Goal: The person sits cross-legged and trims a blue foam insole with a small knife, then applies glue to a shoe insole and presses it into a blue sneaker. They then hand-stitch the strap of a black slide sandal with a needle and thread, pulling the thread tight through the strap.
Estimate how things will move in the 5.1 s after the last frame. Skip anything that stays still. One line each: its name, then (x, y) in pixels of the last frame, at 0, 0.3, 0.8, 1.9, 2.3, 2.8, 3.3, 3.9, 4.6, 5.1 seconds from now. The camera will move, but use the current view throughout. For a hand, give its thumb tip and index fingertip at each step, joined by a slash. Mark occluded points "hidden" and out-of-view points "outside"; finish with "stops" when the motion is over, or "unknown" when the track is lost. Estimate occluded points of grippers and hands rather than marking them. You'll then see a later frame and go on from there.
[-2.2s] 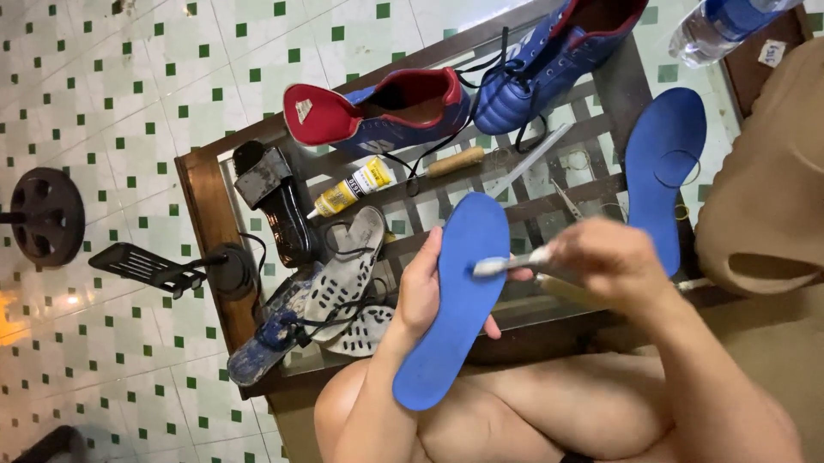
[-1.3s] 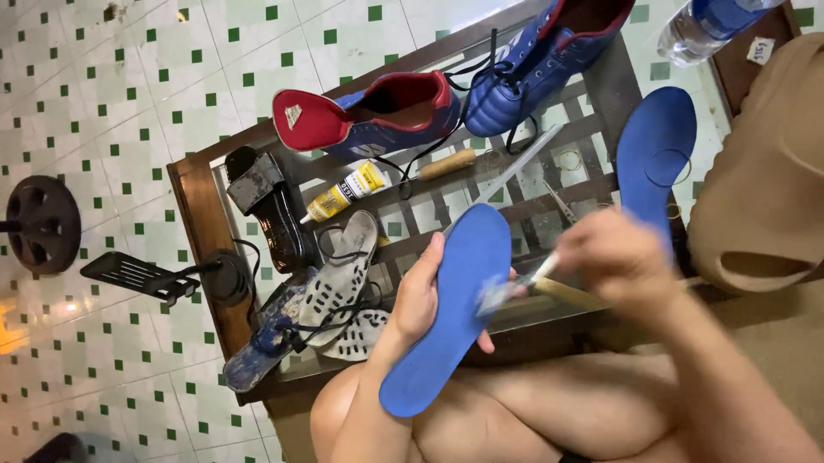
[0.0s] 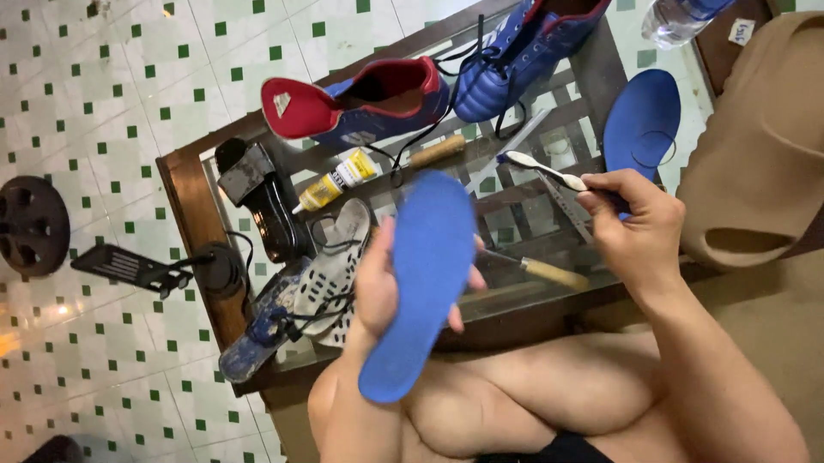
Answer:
blue foam insole: (424, 286) (326, 302) (312, 368) (387, 396) (275, 404) (301, 386) (293, 408) (356, 371) (376, 364) (389, 324)
blue and white toothbrush: (564, 179) (520, 270) (533, 293) (530, 262) (514, 329) (578, 218) (568, 223) (552, 235) (532, 249) (532, 249)
awl with light wooden handle and long metal shaft: (536, 268) (536, 268) (536, 268) (488, 282) (369, 263) (391, 262) (392, 269) (450, 266) (525, 241) (507, 270)
left hand: (386, 210)/(461, 216) (276, 214)/(346, 191) (285, 231)/(347, 216) (441, 295)/(456, 269) (323, 270)/(342, 220) (339, 266)/(360, 220) (330, 269)/(360, 231) (397, 264)/(427, 255) (389, 257)/(464, 266) (388, 237)/(483, 270)
right hand: (585, 195)/(586, 187) (538, 288)/(540, 283) (554, 322)/(548, 326) (479, 303)/(487, 298) (517, 344)/(532, 343) (588, 243)/(592, 239) (581, 259)/(585, 248) (483, 271)/(468, 239) (560, 257)/(526, 227) (549, 268)/(510, 245)

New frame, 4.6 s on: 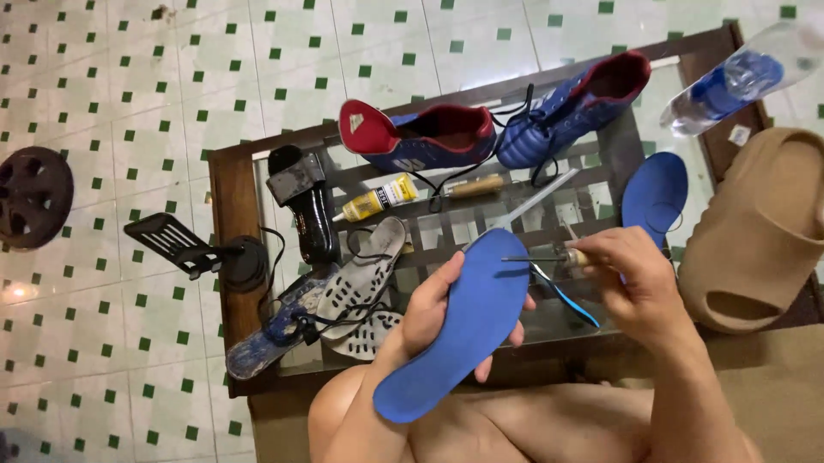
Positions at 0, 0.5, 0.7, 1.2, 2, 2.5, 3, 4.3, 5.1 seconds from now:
blue foam insole: (466, 327) (483, 292) (476, 295) (462, 269) (488, 271) stops
awl with light wooden handle and long metal shaft: (569, 258) (555, 279) (566, 276) (655, 209) (667, 207) (675, 205) hidden hidden (584, 250)
blue soleless sneaker with raised red tongue: (425, 139) (425, 139) (425, 139) (425, 139) (418, 130) (452, 83) (547, 372) (514, 327) (498, 216)
left hand: (457, 253)/(521, 269) (461, 235)/(539, 273) (461, 240)/(532, 266) (415, 217)/(467, 220) (413, 166)/(406, 127) (452, 141)/(440, 117) (487, 360)/(473, 320) (485, 379)/(480, 301) (476, 270)/(475, 231)
right hand: (596, 276)/(574, 245) (590, 282)/(561, 257) (590, 274)/(568, 259) (664, 223)/(663, 208) (662, 228)/(676, 207) (625, 227)/(629, 220) (671, 345)/(634, 372) (619, 232)/(567, 258) (578, 264)/(585, 236)

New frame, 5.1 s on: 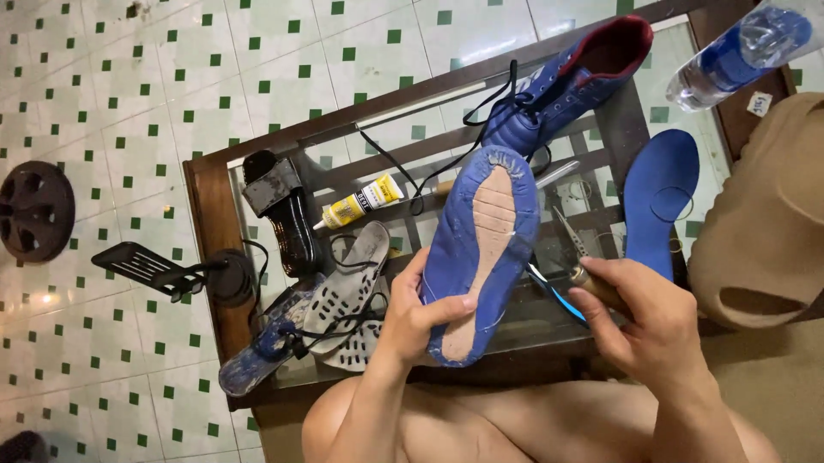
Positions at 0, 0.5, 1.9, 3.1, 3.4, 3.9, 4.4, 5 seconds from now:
awl with light wooden handle and long metal shaft: (586, 279) (555, 308) (575, 279) (538, 319) (537, 315) (588, 328) stops
blue soleless sneaker with raised red tongue: (482, 255) (482, 262) (496, 333) (496, 344) (496, 339) (492, 336) (491, 337) (502, 338)
left hand: (463, 307)/(465, 257) (465, 314)/(466, 263) (499, 348)/(503, 264) (491, 353)/(517, 290) (490, 348)/(515, 286) stops
right hand: (580, 293)/(587, 263) (565, 322)/(561, 304) (549, 288)/(559, 254) (551, 323)/(528, 304) (548, 322)/(525, 304) (551, 322)/(527, 304) (543, 322)/(525, 308) (540, 321)/(527, 309)

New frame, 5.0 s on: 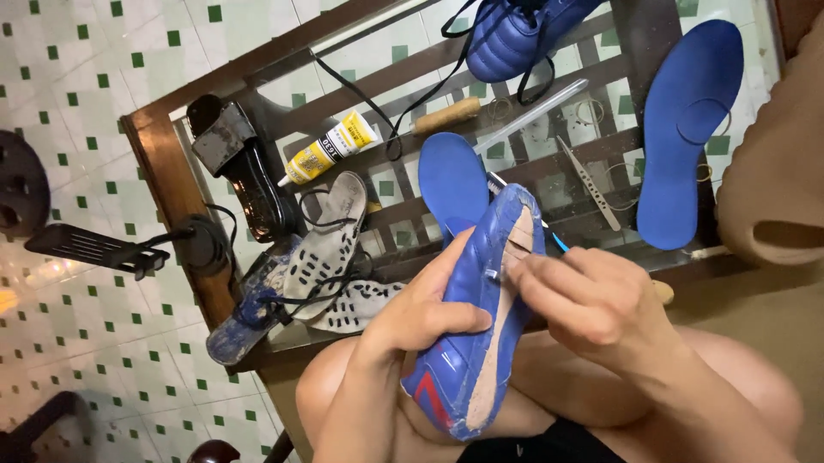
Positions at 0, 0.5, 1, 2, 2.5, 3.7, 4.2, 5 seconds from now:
awl with light wooden handle and long metal shaft: (592, 283) (630, 279) (639, 273) (624, 269) (621, 267) (615, 264) (617, 265) (571, 252)
blue soleless sneaker with raised red tongue: (479, 313) (502, 307) (508, 303) (507, 301) (505, 302) (507, 306) stops
left hand: (476, 321)/(501, 233) (486, 319)/(512, 236) (489, 315)/(512, 234) (491, 315)/(516, 232) (487, 314)/(514, 233) (500, 312)/(522, 230) (500, 311)/(521, 234) (504, 320)/(521, 222)
right hand: (534, 280)/(517, 267) (545, 288)/(532, 265) (551, 282)/(535, 264) (551, 274)/(529, 253) (547, 274)/(528, 250) (565, 267)/(527, 253) (569, 267)/(527, 254) (587, 249)/(549, 242)

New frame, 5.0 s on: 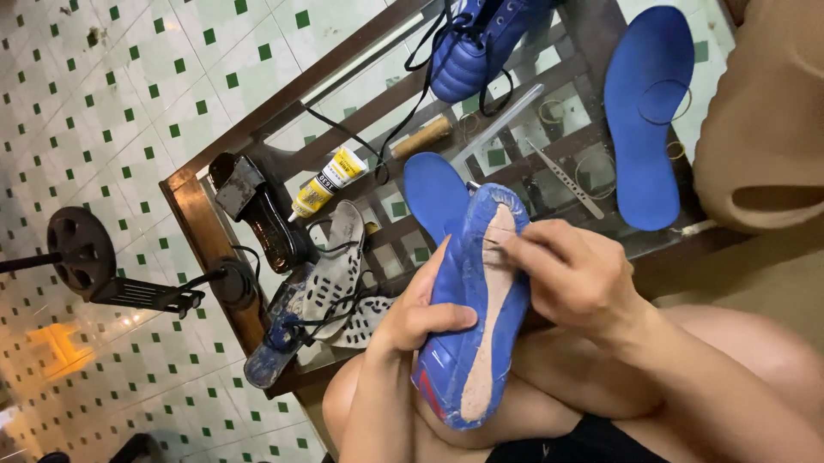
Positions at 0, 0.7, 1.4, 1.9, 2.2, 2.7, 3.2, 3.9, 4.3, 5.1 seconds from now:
awl with light wooden handle and long metal shaft: (515, 248) (553, 217) (579, 195) (548, 175) (561, 150) (564, 152) (575, 145) (578, 168) stops
blue soleless sneaker with raised red tongue: (474, 306) (460, 313) (369, 122) (317, 136) stops
black slide sandal: (257, 212) (257, 212) (257, 212) (257, 212) (257, 212) (257, 212) (236, 168) outside outside outside
left hand: (479, 318)/(486, 228) (471, 331)/(468, 234) (379, 119)/(387, 75) (291, 260)/(265, 251) (300, 299)/(284, 284) (276, 233)/(260, 225) (279, 186)/(273, 187) outside/(473, 446) outside outside
right hand: (537, 244)/(505, 242) (533, 242)/(521, 254) (549, 165)/(530, 163) (568, 162)/(564, 150) (600, 146)/(586, 140) (582, 179)/(562, 168) (554, 161)/(540, 165) (408, 452)/(482, 334) (476, 445)/(483, 403) (478, 451)/(471, 442)

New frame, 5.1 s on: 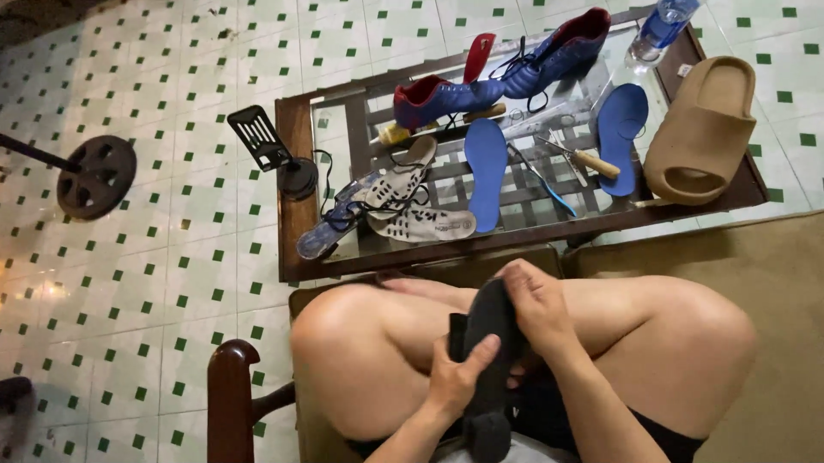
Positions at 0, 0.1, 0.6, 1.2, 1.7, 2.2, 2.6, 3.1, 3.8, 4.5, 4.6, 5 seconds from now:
black slide sandal: (488, 364) (478, 364) (502, 326) (538, 248) (463, 254) (458, 235) (475, 182) (470, 171) (496, 194) (513, 183) (511, 183) (478, 151)
thin rubber band: (632, 130) (632, 130) (632, 130) (619, 133) (610, 136) (609, 120) (582, 112) (573, 136) (563, 165) (567, 164) (554, 159) (518, 181)
left hand: (491, 343)/(488, 343) (467, 342)/(454, 351) (483, 351)/(484, 339) (514, 291)/(518, 285) (453, 274)/(454, 279) (456, 250)/(444, 230) (485, 229)/(466, 215) (488, 229)/(483, 229) (470, 214)/(475, 195) (502, 218)/(524, 193) (509, 218)/(539, 204) (492, 213)/(481, 217)
right hand: (507, 279)/(497, 285) (484, 300)/(482, 287) (583, 166)/(584, 158) (589, 147)/(593, 149) (623, 156)/(633, 143) (644, 120)/(642, 116) (598, 164)/(580, 169) (552, 222)/(584, 131) (513, 232)/(571, 160) (569, 225)/(552, 165) (554, 224)/(534, 161) (557, 271)/(521, 176)

